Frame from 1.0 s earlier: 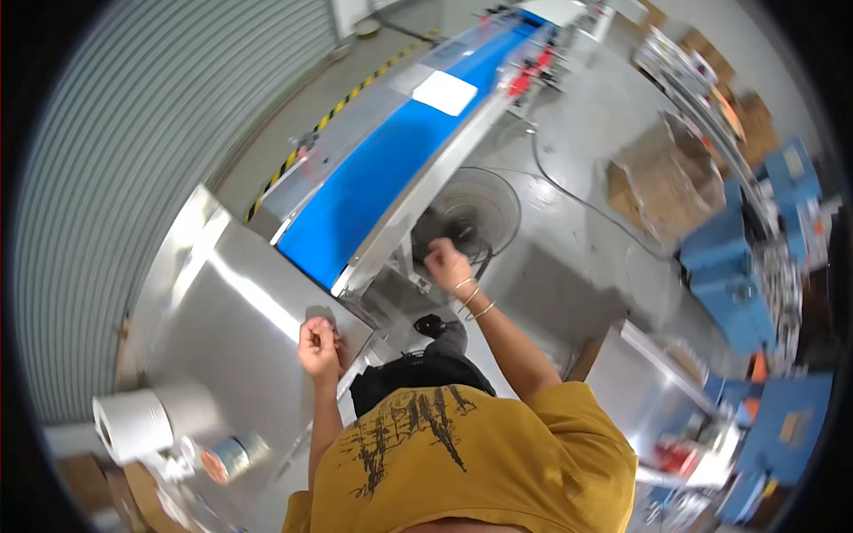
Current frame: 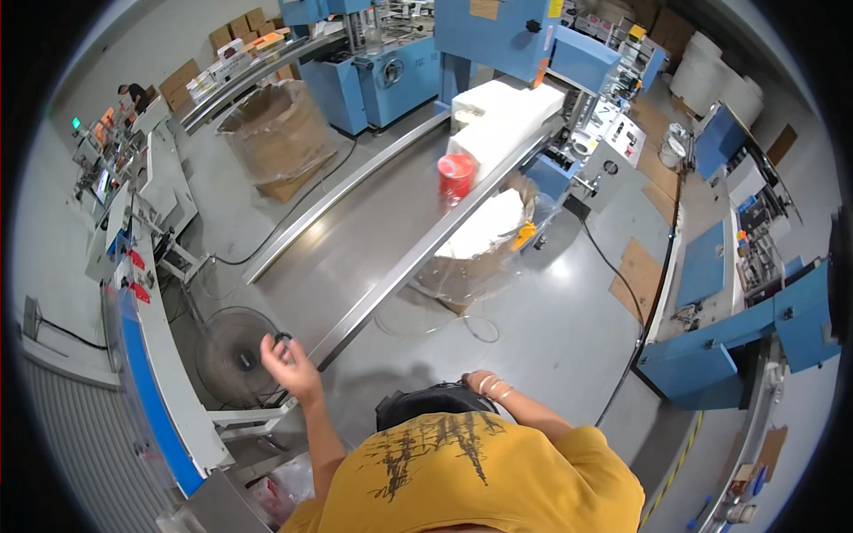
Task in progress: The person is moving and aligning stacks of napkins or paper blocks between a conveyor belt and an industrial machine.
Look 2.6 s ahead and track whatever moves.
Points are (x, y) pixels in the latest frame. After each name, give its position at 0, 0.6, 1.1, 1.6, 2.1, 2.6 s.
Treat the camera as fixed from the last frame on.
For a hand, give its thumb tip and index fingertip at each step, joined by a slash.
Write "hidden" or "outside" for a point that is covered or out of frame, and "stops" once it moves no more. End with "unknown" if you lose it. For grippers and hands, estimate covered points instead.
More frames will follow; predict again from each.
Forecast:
small canister with cream-gold top: (465, 120) (465, 120) (461, 124) (436, 132) (440, 126) (440, 126)
left hand: (290, 343)/(267, 337) (442, 133)/(431, 129) (473, 129)/(450, 122) (439, 141)/(428, 128) (450, 136)/(441, 127) (379, 205)/(362, 204)
right hand: (464, 393)/(463, 384) (531, 388)/(535, 384) (545, 350)/(546, 347) (541, 322)/(541, 321) (576, 305)/(575, 308) (562, 285)/(561, 288)

